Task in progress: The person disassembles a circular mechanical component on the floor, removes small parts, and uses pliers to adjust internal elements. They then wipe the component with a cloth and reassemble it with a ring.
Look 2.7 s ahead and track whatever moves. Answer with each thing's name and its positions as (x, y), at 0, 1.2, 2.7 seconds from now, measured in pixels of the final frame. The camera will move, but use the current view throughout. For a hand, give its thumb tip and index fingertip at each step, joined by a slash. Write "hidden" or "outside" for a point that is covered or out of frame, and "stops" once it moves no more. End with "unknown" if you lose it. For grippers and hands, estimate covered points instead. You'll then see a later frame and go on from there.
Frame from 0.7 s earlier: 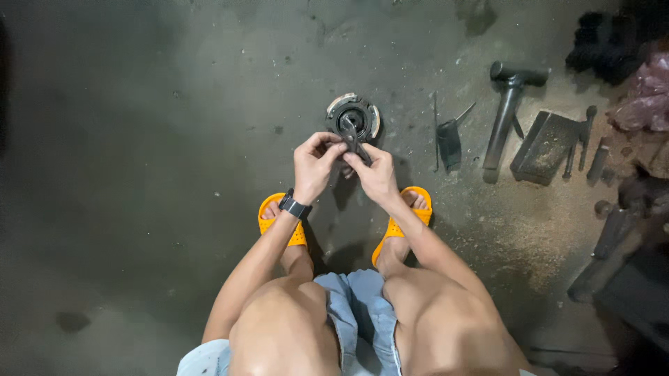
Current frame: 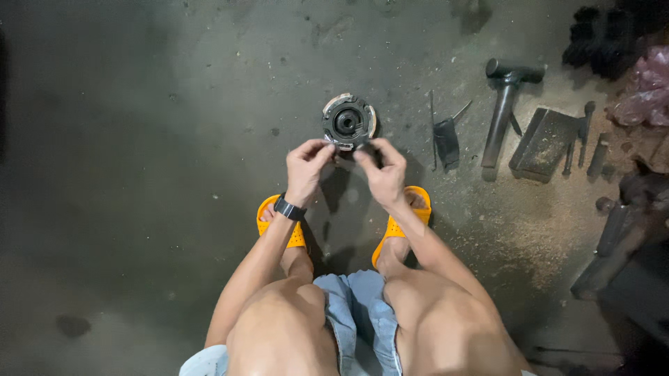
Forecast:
metal pliers: (368, 154) (344, 172) (370, 159)
left hand: (333, 146)/(332, 142) (335, 166)/(334, 164) (347, 131)/(335, 130)
right hand: (357, 151)/(362, 148) (350, 174)/(350, 194) (367, 165)/(368, 166)

